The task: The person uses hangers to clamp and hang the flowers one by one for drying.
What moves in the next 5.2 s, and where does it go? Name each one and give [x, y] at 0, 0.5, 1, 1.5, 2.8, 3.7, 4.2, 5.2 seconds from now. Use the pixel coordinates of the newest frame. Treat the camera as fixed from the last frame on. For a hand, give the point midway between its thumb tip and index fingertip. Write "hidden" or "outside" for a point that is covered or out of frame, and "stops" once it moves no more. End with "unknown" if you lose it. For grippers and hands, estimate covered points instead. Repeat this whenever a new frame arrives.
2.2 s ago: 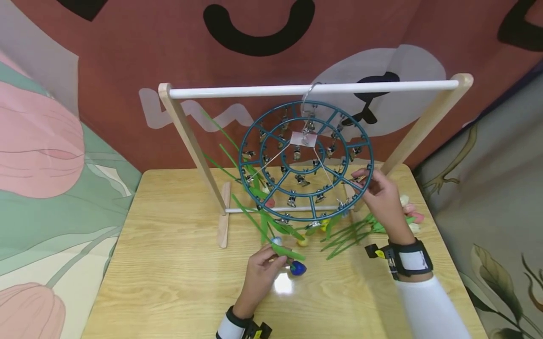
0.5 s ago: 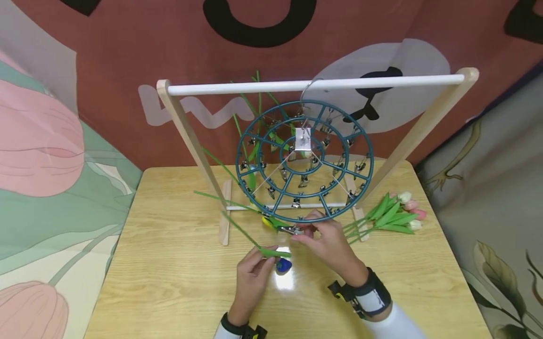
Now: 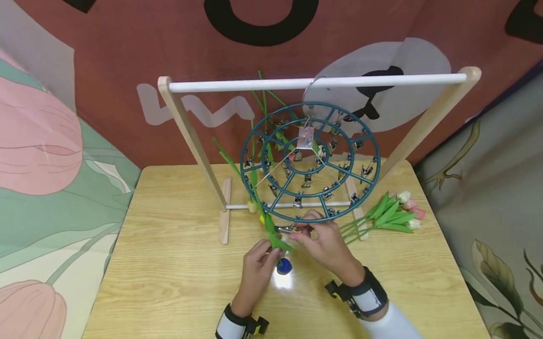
dark blue tulip: [271, 235] [273, 233] [273, 231] [262, 233] [239, 213] [248, 210] [253, 209] [253, 209]
left hand: [283, 246] [288, 245] [289, 245] [275, 244] [253, 220] [254, 218] [252, 225] [276, 247]
right hand: [295, 234] [296, 232] [295, 234] [338, 233] [361, 229] [363, 228] [352, 223] [351, 224]

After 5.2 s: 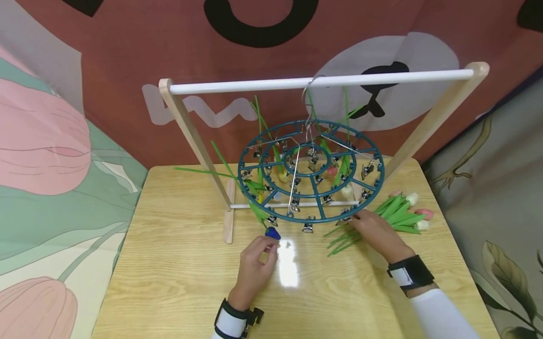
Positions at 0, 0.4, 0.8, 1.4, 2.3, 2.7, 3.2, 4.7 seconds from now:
pale pink tulip: hidden hidden [366, 218] [350, 223] [319, 235] [318, 236] [317, 237] [290, 233]
left hand: [279, 246] [290, 245] [295, 247] [308, 241] [293, 235] [283, 233] [267, 230] [288, 232]
right hand: [356, 223] [351, 223] [352, 223] [336, 228] [317, 236] [328, 239] [338, 241] [317, 245]

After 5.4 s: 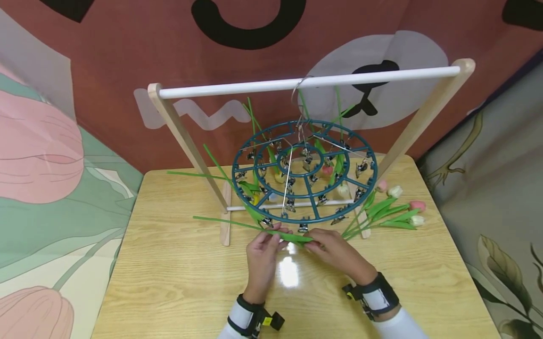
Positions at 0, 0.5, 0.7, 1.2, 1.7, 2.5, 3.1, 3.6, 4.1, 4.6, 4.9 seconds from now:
pale pink tulip: [276, 233] [261, 231] [260, 231] [258, 231] [257, 229] [256, 226] [257, 224] [259, 223] [258, 221] [261, 221] [265, 221]
left hand: [282, 230] [269, 229] [266, 228] [267, 229] [266, 228] [266, 225] [268, 227] [271, 228] [268, 225] stops
right hand: [306, 247] [291, 234] [279, 231] [266, 221] [270, 222] [271, 226] [275, 225] [276, 225] [276, 227] [304, 236] [325, 231]

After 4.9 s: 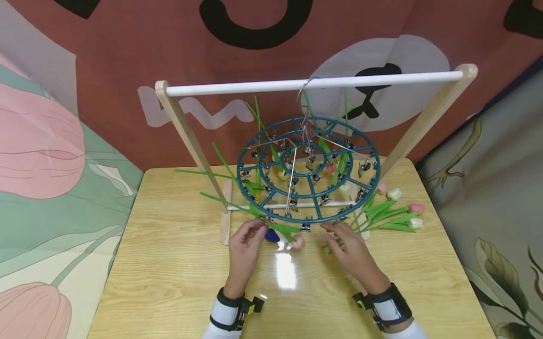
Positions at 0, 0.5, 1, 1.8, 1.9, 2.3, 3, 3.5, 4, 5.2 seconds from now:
pink tulip: hidden hidden [366, 214] [362, 214] [360, 215] [356, 218] [326, 232] [317, 233] [307, 236] [290, 236]
left hand: [267, 227] [279, 253] [306, 270] [320, 246] [319, 243] [316, 242] [298, 233] [281, 230] [277, 231] [305, 241]
right hand: [326, 232] [353, 223] [355, 224] [353, 221] [351, 223] [344, 225] [321, 232] [327, 234] [334, 239] [310, 231]

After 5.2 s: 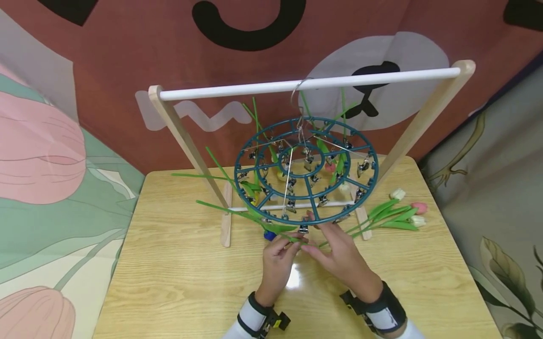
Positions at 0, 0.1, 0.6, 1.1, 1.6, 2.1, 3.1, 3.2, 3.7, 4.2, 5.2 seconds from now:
left hand: [304, 242] [304, 243] [302, 239] [301, 238] [303, 237] [303, 238] [297, 233] [297, 234] [299, 242] [310, 260] [340, 252]
right hand: [307, 232] [306, 228] [304, 229] [303, 233] [305, 233] [302, 233] [315, 239] [324, 238] [362, 223] [358, 223] [356, 226]

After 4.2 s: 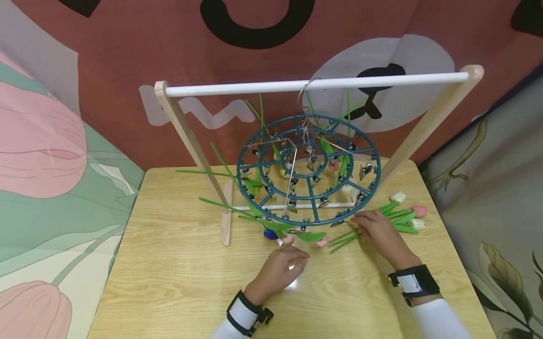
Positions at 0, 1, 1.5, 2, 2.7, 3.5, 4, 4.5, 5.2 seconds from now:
white tulip: [376, 216] [378, 218] [380, 223] [367, 230] [365, 233] [357, 241] [332, 249] [309, 247] [302, 239]
left hand: [310, 260] [340, 253] [331, 239] [331, 236] [324, 241] [319, 255] [336, 247] [334, 243] [326, 244]
right hand: [358, 224] [357, 228] [353, 233] [355, 229] [379, 229] [371, 237] [349, 243] [336, 240] [338, 219]

